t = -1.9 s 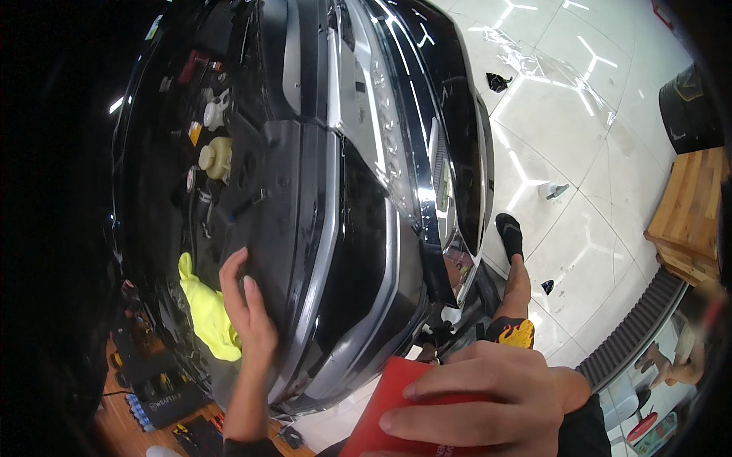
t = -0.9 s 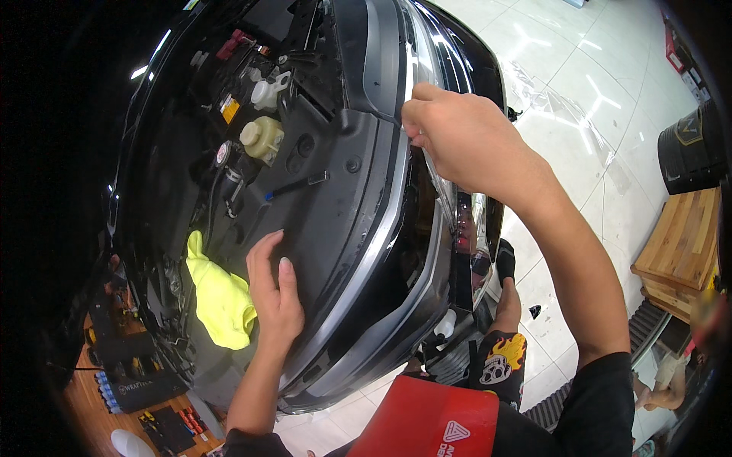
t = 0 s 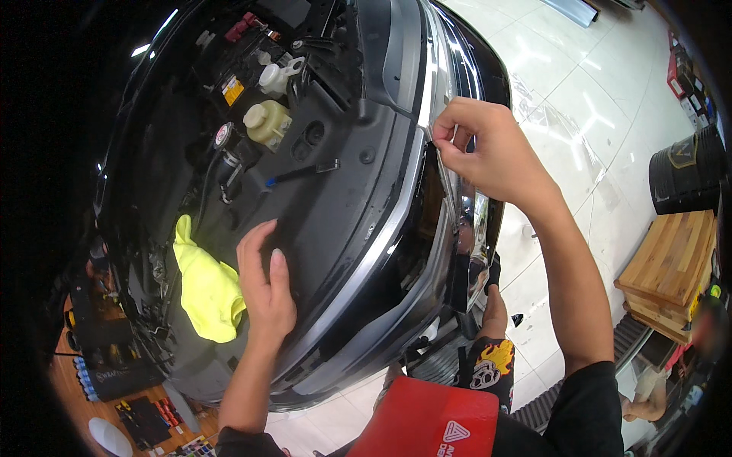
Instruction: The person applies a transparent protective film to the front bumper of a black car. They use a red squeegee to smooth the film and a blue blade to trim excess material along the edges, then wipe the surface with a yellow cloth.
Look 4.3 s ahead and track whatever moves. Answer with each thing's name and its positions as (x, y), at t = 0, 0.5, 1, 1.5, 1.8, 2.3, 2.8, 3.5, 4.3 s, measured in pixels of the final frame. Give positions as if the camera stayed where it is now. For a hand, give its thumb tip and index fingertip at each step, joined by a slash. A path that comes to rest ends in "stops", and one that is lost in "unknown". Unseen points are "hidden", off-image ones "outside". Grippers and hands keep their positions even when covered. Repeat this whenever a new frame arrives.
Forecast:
slim utility knife with blue end: (302, 174) (302, 174) (302, 174) (302, 174) (302, 174) (302, 174) (302, 174) (513, 77) (444, 215)
strip of transparent protective film: (443, 174) (456, 184) (450, 164) (447, 176) (442, 171) (447, 167) (444, 169) (441, 171) (443, 153)
left hand: (278, 254)/(272, 226) (412, 174)/(419, 142) (410, 145)/(404, 131) (406, 142)/(396, 132) (402, 138)/(395, 131) (405, 137)/(398, 133) (423, 146)/(420, 135) (409, 139)/(396, 135) (400, 144)/(403, 134)
right hand: (443, 147)/(441, 141) (447, 172)/(446, 161) (470, 274)/(461, 263) (466, 280)/(456, 275) (471, 282)/(461, 273) (481, 296)/(475, 257) (437, 158)/(426, 142) (509, 108)/(477, 89) (451, 241)/(459, 210)

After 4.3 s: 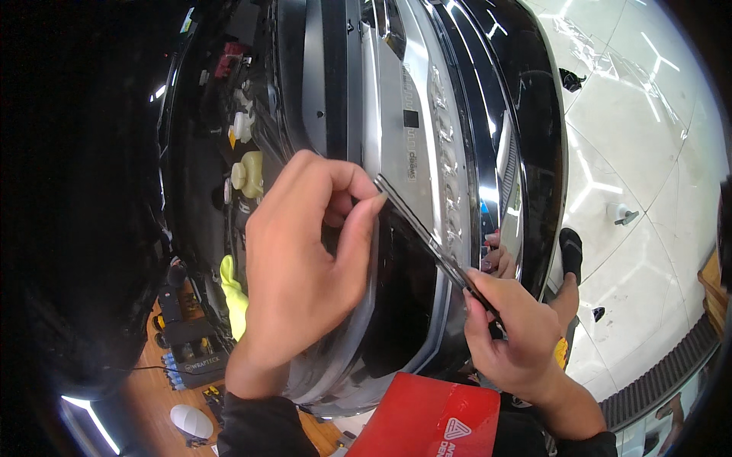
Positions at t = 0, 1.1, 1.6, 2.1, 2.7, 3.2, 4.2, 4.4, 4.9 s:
slim utility knife with blue end: (457, 274) (431, 280) (430, 272) (432, 271) (432, 277) (434, 283) (445, 292) (453, 289) (450, 290)
left hand: (366, 204)/(361, 194) (359, 217)/(360, 201) (363, 219)/(357, 209) (360, 220)/(360, 204) (361, 223)/(361, 204) (359, 221)/(358, 205) (353, 211)/(355, 199) stops
right hand: (468, 305)/(473, 272) (451, 316)/(452, 280) (447, 313)/(449, 275) (446, 311)/(448, 274) (448, 316)/(451, 277) (446, 318)/(455, 287) (453, 330)/(457, 294) (461, 325)/(465, 287) (460, 327)/(466, 290)

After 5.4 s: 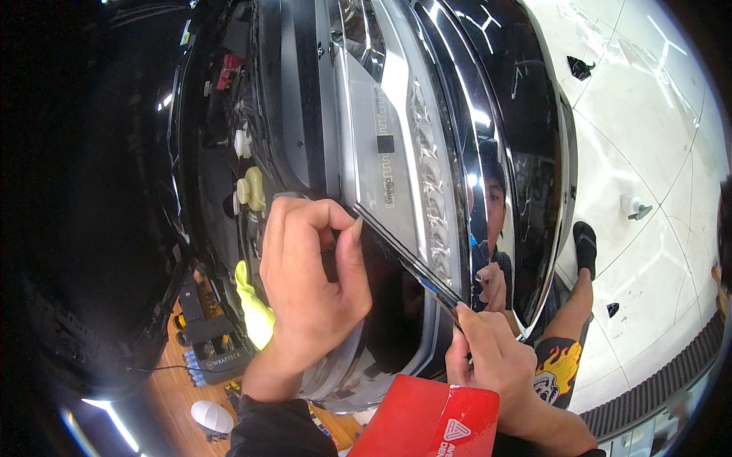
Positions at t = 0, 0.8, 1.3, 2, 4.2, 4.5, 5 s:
slim utility knife with blue end: (444, 300) (449, 303) (479, 235) (417, 221) (248, 278) (262, 316) (426, 129)
strip of transparent protective film: (396, 246) (397, 245) (407, 263) (397, 233) hidden hidden hidden
left hand: (345, 228)/(340, 221) (346, 225)/(340, 221) (354, 236)/(351, 230) (365, 226)/(357, 222) (225, 255)/(288, 281) (224, 305)/(334, 283) (359, 290)/(306, 244)
right hand: (453, 343)/(460, 305) (463, 338)/(467, 313) (479, 266)/(476, 235) (412, 238)/(409, 220) outside (400, 411)/(397, 370) (473, 157)/(432, 130)

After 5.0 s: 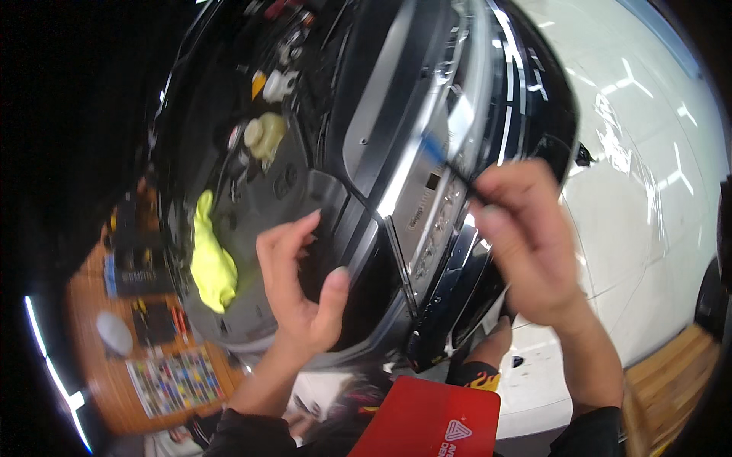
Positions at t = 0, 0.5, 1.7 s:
slim utility knife with blue end: (467, 183) (488, 125) (576, 229)
left hand: (349, 277)/(312, 218) (366, 276)/(339, 234) (389, 245)/(311, 216)
right hand: (488, 219)/(472, 187) (506, 156)/(481, 123) (587, 260)/(564, 232)

